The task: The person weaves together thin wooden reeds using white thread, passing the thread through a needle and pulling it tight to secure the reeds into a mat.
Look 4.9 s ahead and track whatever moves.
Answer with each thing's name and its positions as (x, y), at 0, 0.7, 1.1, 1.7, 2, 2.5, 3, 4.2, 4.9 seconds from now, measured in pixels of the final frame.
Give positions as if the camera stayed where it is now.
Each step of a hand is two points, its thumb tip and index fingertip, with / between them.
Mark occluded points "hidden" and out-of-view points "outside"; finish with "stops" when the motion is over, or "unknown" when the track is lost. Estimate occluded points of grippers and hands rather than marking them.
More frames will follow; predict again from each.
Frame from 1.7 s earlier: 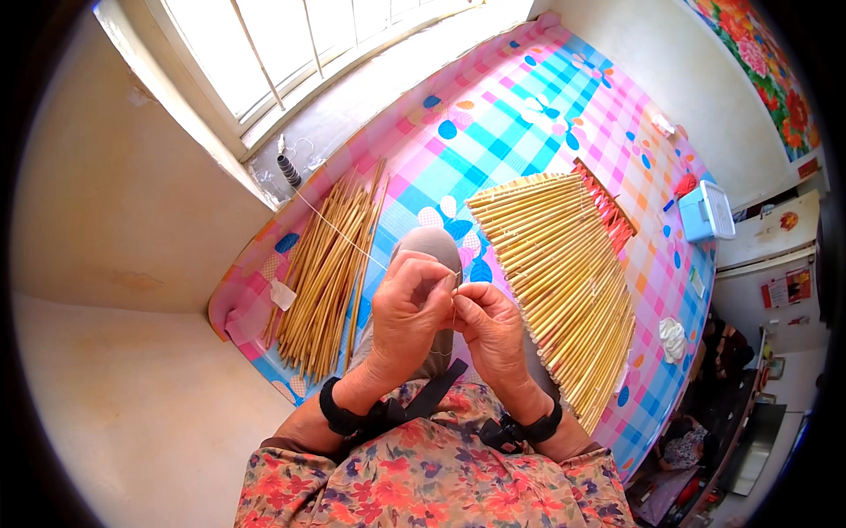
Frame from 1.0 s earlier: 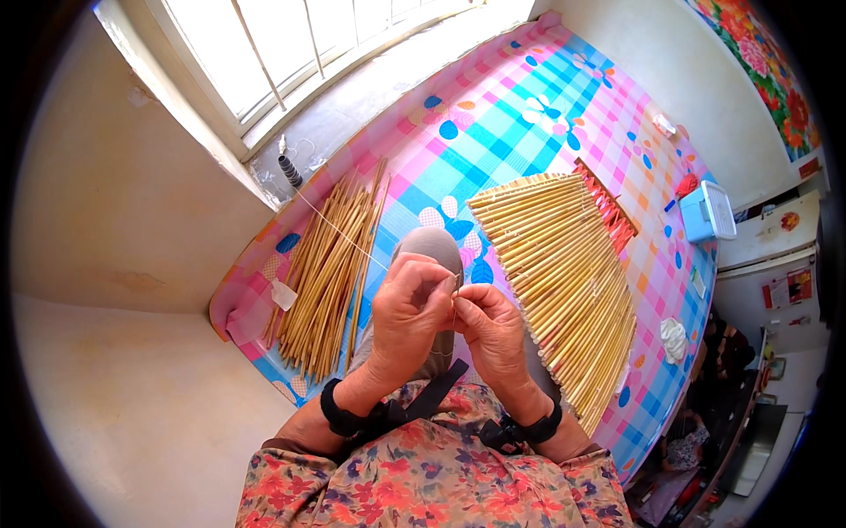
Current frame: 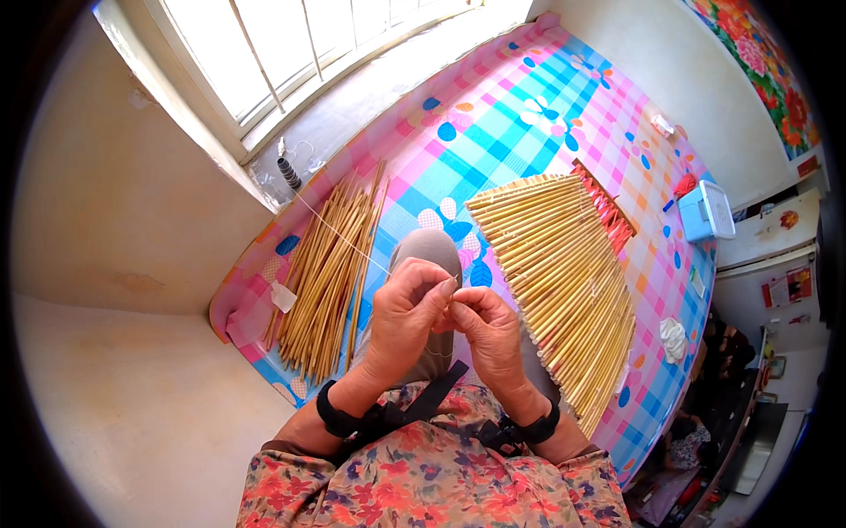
white thread: (346, 239) (346, 244) (347, 246) (350, 244) (353, 246) (350, 246) (466, 264) (428, 164) (372, 123)
sewing needle: (453, 288) (459, 289) (463, 295) (465, 290) (467, 284) (464, 301) (595, 266) (553, 131) (650, 74)
left hand: (450, 284)/(448, 287) (456, 298)/(453, 294) (461, 303)/(457, 298) (459, 301)/(455, 298) (460, 298)/(460, 294) (455, 282)/(461, 287) (383, 238)/(385, 250) (333, 205)/(338, 208) (331, 178)/(336, 180)
right hand: (455, 307)/(449, 298) (468, 291)/(464, 286) (473, 288)/(473, 283) (501, 286)/(492, 271) (462, 316)/(458, 305) (473, 314)/(477, 307) (609, 279)/(613, 273) (581, 149)/(582, 135) (665, 94)/(664, 72)

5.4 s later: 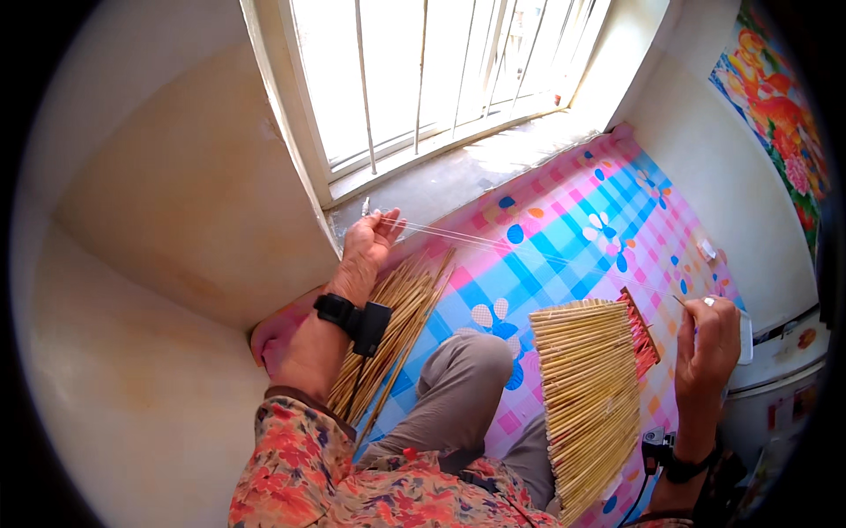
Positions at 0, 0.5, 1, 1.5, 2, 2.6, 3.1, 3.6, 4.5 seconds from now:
white thread: (463, 238) (511, 267) (484, 244) (608, 217) (464, 324) (479, 371) (480, 384) (510, 422) (379, 371)
sewing needle: (678, 300) (647, 322) (661, 346) (685, 396) (657, 426) (642, 454) (629, 472) (613, 483) hidden
left hand: (374, 210)/(378, 210) (400, 157)/(408, 163) (293, 84)/(312, 85) outside (342, 240)/(347, 243) (342, 271)/(344, 272) (347, 289)/(346, 291) (348, 293)/(348, 298) (309, 262)/(310, 270)
right hand: (689, 315)/(694, 307) (659, 336)/(663, 332) (672, 360)/(678, 359) (685, 408)/(691, 405) (660, 435)/(664, 435) (646, 462)/(648, 461) (633, 479)/(634, 478) (612, 488)/(616, 488) (485, 504)/(488, 501)

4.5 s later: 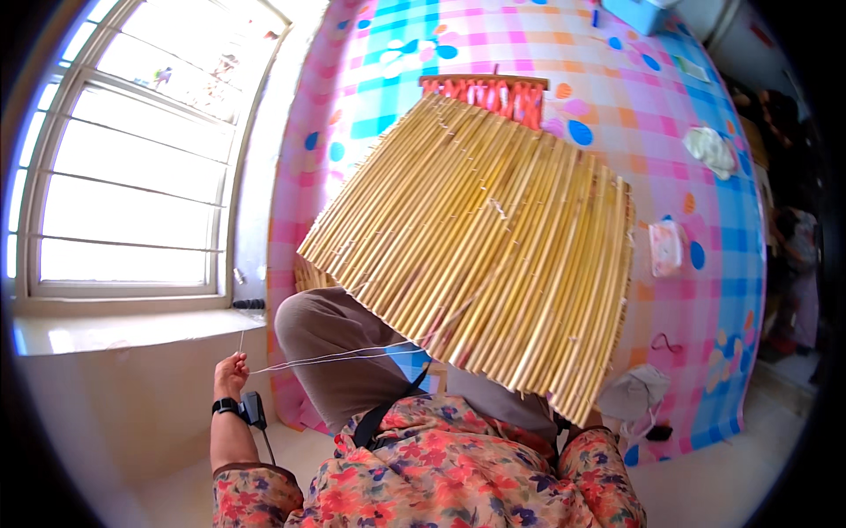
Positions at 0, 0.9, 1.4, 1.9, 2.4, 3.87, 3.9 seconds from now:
white thread: (357, 354) (345, 372) (358, 364) (358, 358) (372, 337) (304, 379) (304, 379)
orange-handled scissors: hidden hidden hidden hidden (735, 222) (276, 356) (277, 356)
left hand: (234, 350)/(238, 354) (229, 348)/(232, 350) (244, 351)/(245, 354) (251, 353)/(251, 353) (266, 354)/(268, 354) (269, 366)/(272, 364) (269, 366)/(272, 364)
right hand: (572, 365)/(575, 358) (547, 369)/(548, 366) (492, 352)/(492, 350) (510, 346)/(509, 346) (746, 198)/(734, 190) (267, 368)/(282, 360) (269, 368)/(283, 360)

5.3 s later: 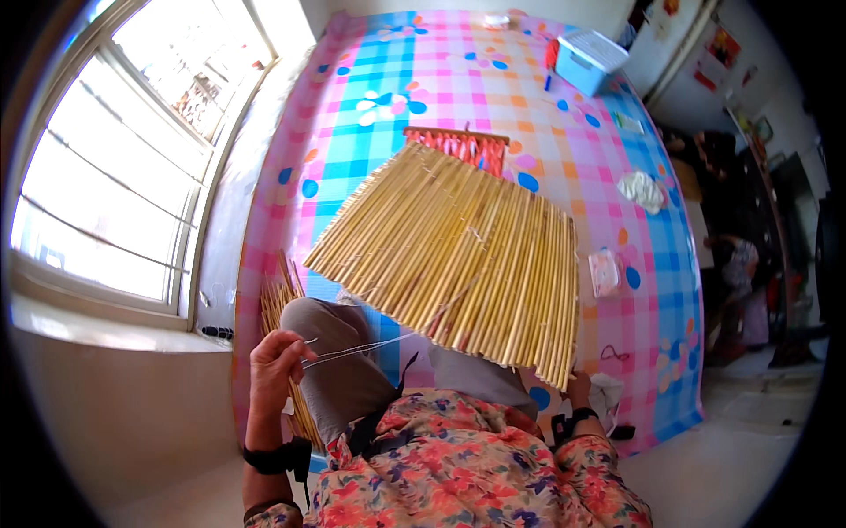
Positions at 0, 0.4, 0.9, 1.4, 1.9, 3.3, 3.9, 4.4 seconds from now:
white thread: (370, 346) (371, 346) (385, 345) (407, 341) (413, 347) (385, 362) (386, 353) (400, 351)
left hand: (299, 342)/(300, 340) (299, 343)/(300, 341) (259, 354)/(266, 352) (391, 369)/(393, 370) (390, 346)/(398, 346) (375, 367)/(383, 370) (359, 373)/(366, 377) (299, 408)/(299, 407)
right hand: (561, 379)/(563, 380) (544, 362)/(547, 366) (546, 361)/(548, 362) (584, 339)/(585, 334) (448, 360)/(441, 337) (392, 361)/(389, 354) (427, 311)/(422, 316) (658, 185)/(652, 183)

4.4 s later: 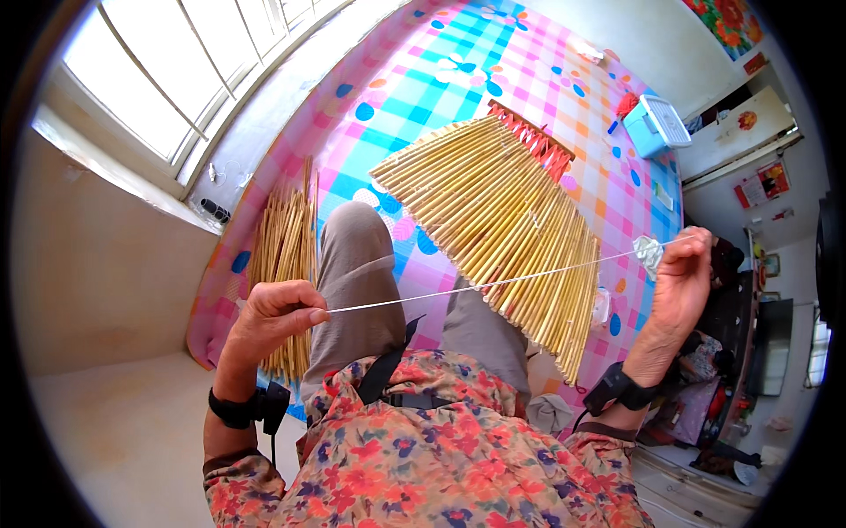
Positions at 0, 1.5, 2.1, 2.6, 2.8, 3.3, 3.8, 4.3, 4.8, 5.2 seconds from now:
white thread: (489, 284) (394, 310) (462, 293) (463, 293) (465, 291) (471, 291) (473, 291) (406, 300) (402, 282) (337, 288)
sewing needle: hidden hidden (390, 311) (366, 282) (371, 276) (372, 272) (372, 271) (353, 272) hidden hidden
left hand: (323, 317)/(322, 316) (378, 313)/(374, 308) (378, 314)/(387, 306) (368, 288)/(383, 287) (373, 283)/(386, 287) (377, 278)/(386, 284) (377, 279)/(387, 285) (349, 273)/(355, 278) (341, 264)/(339, 229) (484, 279)/(488, 271)
right hand: (709, 242)/(706, 239) (411, 317)/(405, 300) (401, 315)/(396, 320) (401, 303)/(395, 313) (401, 303)/(395, 313) (401, 303)/(396, 310) (401, 304)/(395, 310) (451, 280)/(444, 277) (467, 265)/(465, 256) (498, 262)/(501, 245)

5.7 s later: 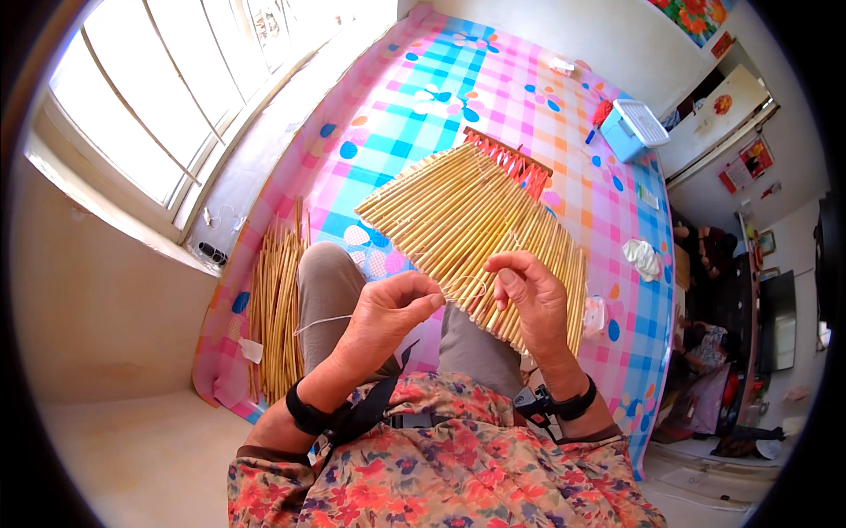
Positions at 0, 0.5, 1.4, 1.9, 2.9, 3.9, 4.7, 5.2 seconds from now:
white thread: (330, 318) (446, 301) (437, 291) (426, 287) (439, 305) (427, 297) stops
left hand: (442, 297)/(442, 299) (431, 301)/(431, 303) (426, 286)/(429, 289) (428, 294)/(437, 293) (432, 314)/(434, 316) (420, 302)/(424, 303) stops
right hand: (501, 275)/(491, 260) (465, 308)/(460, 295) (457, 298)/(457, 292) (436, 314)/(439, 304) (441, 302)/(437, 298) (437, 297)/(425, 288) (439, 299)/(425, 291) (445, 303)/(426, 292)

